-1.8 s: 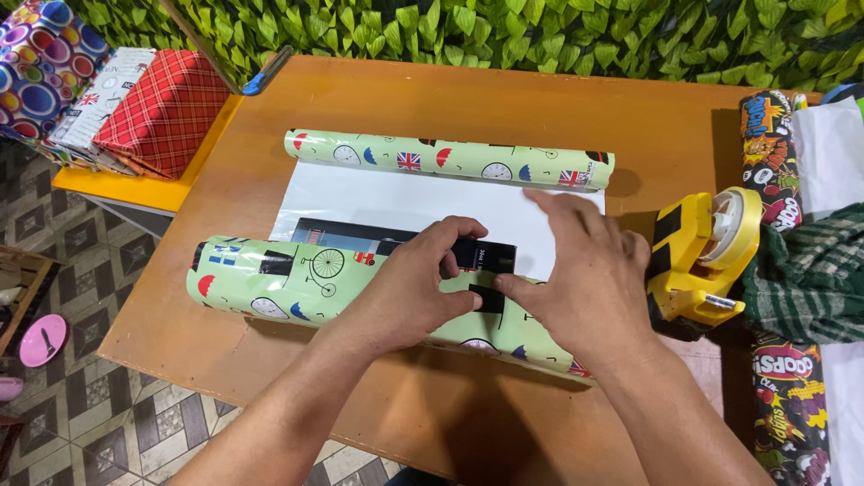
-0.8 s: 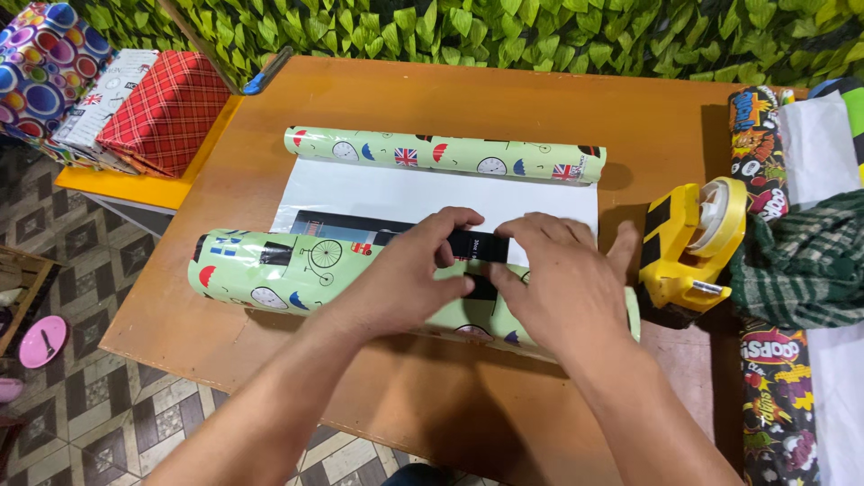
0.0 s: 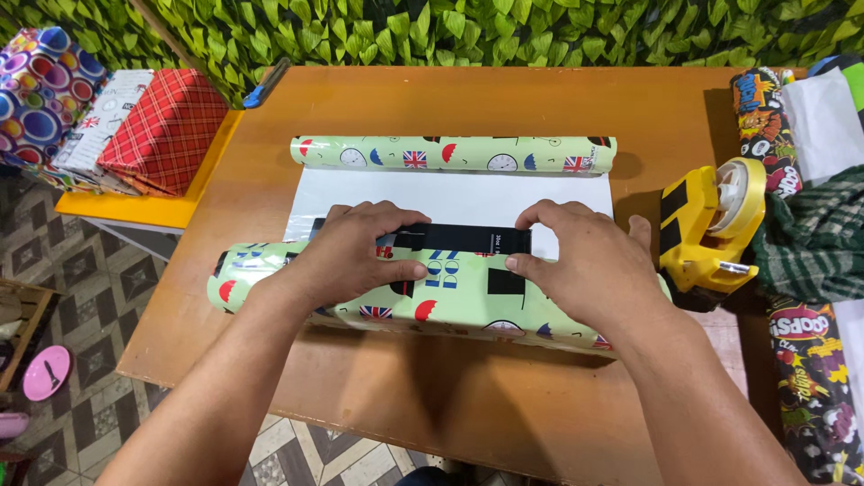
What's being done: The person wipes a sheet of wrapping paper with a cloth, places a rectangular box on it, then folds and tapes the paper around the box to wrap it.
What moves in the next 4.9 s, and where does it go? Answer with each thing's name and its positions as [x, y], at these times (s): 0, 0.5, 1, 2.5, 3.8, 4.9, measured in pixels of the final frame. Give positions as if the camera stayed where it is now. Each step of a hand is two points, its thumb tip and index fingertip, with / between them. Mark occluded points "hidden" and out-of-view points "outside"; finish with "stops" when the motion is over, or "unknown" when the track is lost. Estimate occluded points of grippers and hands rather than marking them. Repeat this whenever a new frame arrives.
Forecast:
strip of clear tape: hidden hidden hidden [684, 286] [498, 303] [402, 242]
left hand: [422, 277]/[425, 225] [606, 279]/[612, 226] [706, 279]/[692, 252] [678, 268]/[674, 265] [478, 318]/[485, 317] [384, 276]/[393, 231]
right hand: [510, 264]/[526, 229] [788, 225]/[775, 229] [728, 239]/[713, 258] [694, 288]/[691, 306] [520, 307]/[520, 287] [413, 260]/[421, 254]

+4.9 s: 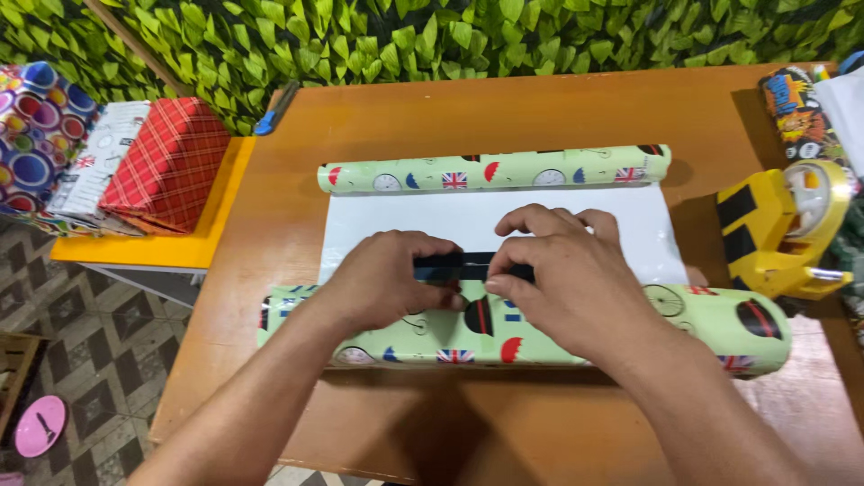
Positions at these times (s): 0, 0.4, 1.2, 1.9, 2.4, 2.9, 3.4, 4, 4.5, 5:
left hand: [459, 309]/[456, 257] [462, 313]/[458, 261] [462, 312]/[459, 262] [465, 317]/[458, 259] [462, 310]/[460, 253] [614, 300]/[617, 265] [805, 289]/[785, 249] [792, 280]/[779, 277] [811, 286]/[785, 273] [813, 271]/[798, 261]
right hand: [496, 290]/[500, 283] [491, 284]/[498, 279] [497, 287]/[503, 272] [501, 286]/[496, 251] [525, 331]/[525, 309] [672, 337]/[672, 308] [857, 249]/[817, 265] [838, 251]/[819, 270] [822, 291]/[802, 313] [828, 306]/[808, 319]

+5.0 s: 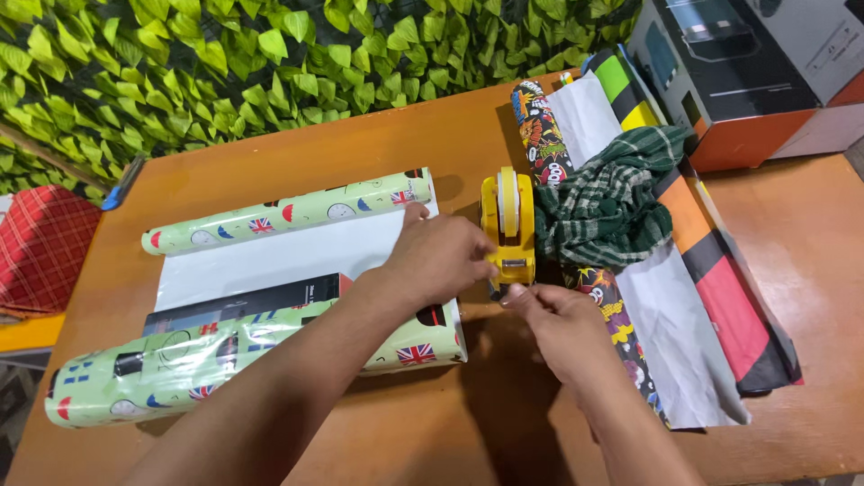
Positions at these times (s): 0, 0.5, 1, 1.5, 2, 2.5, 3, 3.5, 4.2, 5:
strip of clear tape: [510, 283] [380, 309] [172, 370] [95, 398] [93, 368] [116, 345] [124, 347] [134, 346] [135, 348] [145, 349]
left hand: [485, 269]/[484, 261] [381, 327]/[388, 325] [160, 399]/[173, 399] [77, 434]/[86, 425] [97, 368]/[99, 317] [138, 372]/[170, 323] [135, 370]/[170, 329] [130, 371]/[162, 330] [137, 372]/[169, 317] [135, 370]/[163, 318]
right hand: [512, 294]/[509, 307] [411, 328]/[388, 307] [188, 392]/[200, 364] [103, 401]/[125, 385] [95, 377]/[111, 366] [118, 360]/[137, 356] [120, 354]/[145, 346] [131, 361]/[157, 332] [137, 366]/[145, 330] [136, 382]/[155, 320]

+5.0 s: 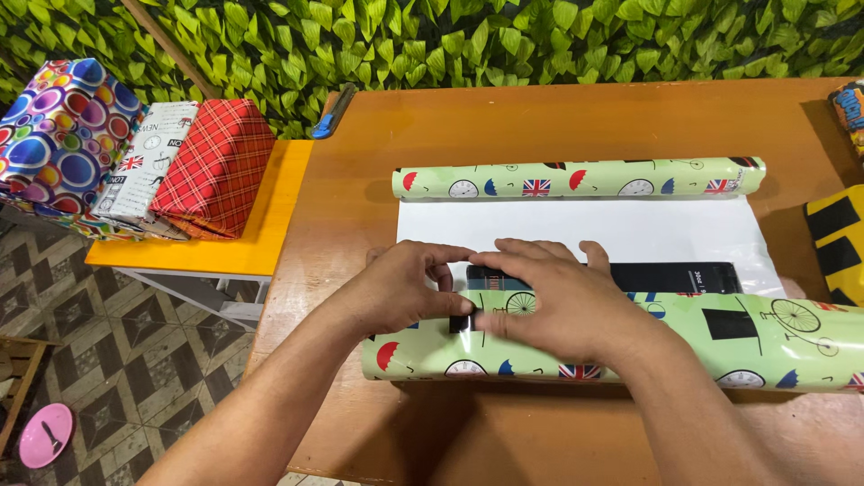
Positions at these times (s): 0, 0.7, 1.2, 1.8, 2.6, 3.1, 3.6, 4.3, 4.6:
green patterned wrapping paper: [594, 274] [614, 279] [648, 285] [611, 294] [594, 298] [605, 295] [601, 298] [595, 308] [591, 304]
black rectangular box: [607, 277] [617, 284] [656, 284] [619, 288] [600, 282] [619, 280] [624, 281] [605, 280] [608, 262]
left hand: [471, 313]/[475, 259] [544, 275]/[553, 241] [566, 273]/[564, 269] [558, 266]/[543, 281] [555, 265]/[522, 279] [585, 270]/[524, 297] [582, 270]/[523, 299] [610, 262]/[586, 284] [604, 247]/[567, 261]
right hand: [479, 327]/[475, 260] [586, 311]/[593, 294] [623, 423]/[631, 325] [594, 393]/[623, 296] [603, 452]/[597, 275] [654, 341]/[653, 261] [613, 384]/[638, 314] [637, 406]/[638, 298] [646, 378]/[637, 275]

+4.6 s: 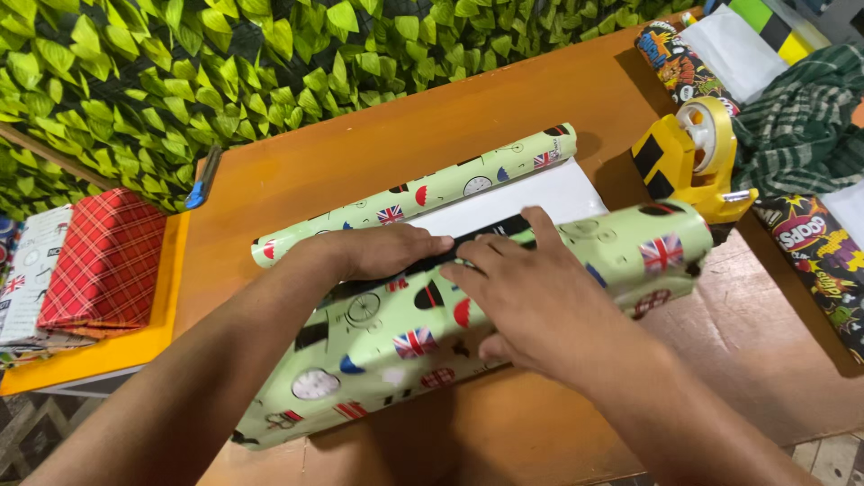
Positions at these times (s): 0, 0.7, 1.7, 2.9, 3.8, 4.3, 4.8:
green patterned wrapping paper: [452, 297] [442, 254] [447, 293] [449, 276] [441, 274] [431, 274] [441, 278]
left hand: [447, 243]/[437, 261] [418, 207]/[424, 214] [403, 245]/[419, 227] [387, 231]/[406, 192] [365, 247]/[354, 253] [378, 265]/[378, 250] [378, 271]/[378, 256]
right hand: [489, 354]/[452, 267] [406, 224]/[422, 197] [466, 376]/[421, 266] [464, 333]/[429, 226] [453, 328]/[428, 232] [501, 220]/[481, 198] [475, 264]/[467, 226]

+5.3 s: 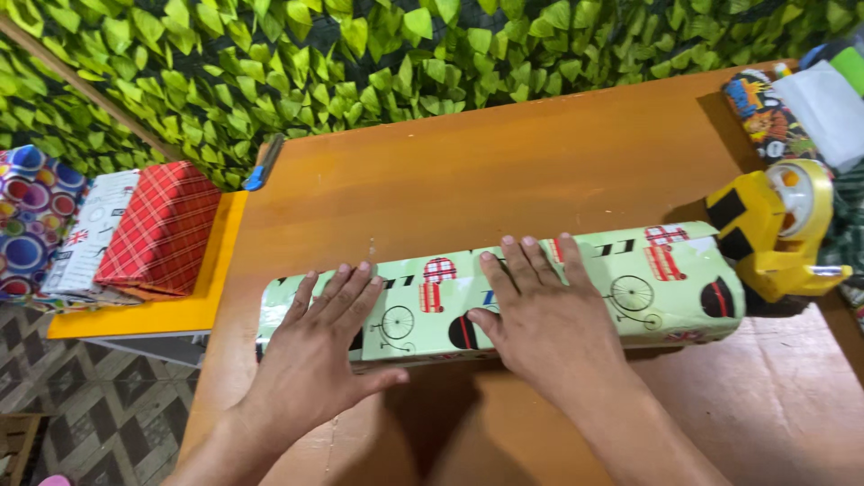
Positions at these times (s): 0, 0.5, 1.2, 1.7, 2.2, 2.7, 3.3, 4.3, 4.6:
green patterned wrapping paper: [493, 297] [480, 301] [475, 302] [512, 279] [556, 235] [540, 247] [536, 249] [514, 284] [502, 288]
left hand: [402, 378]/[369, 279] [447, 366]/[451, 254] [484, 349]/[504, 242] [529, 323]/[530, 218] [613, 264]/[576, 168] [605, 258]/[557, 172] [602, 261]/[549, 177] [503, 330]/[514, 238] [496, 327]/[517, 239]
right hand: [475, 311]/[487, 248] [485, 324]/[509, 251] [503, 334]/[541, 254] [588, 308]/[584, 229] [846, 228]/[831, 235] [793, 223]/[782, 240] [800, 274]/[782, 291] [588, 284]/[595, 270] [564, 276]/[576, 257]

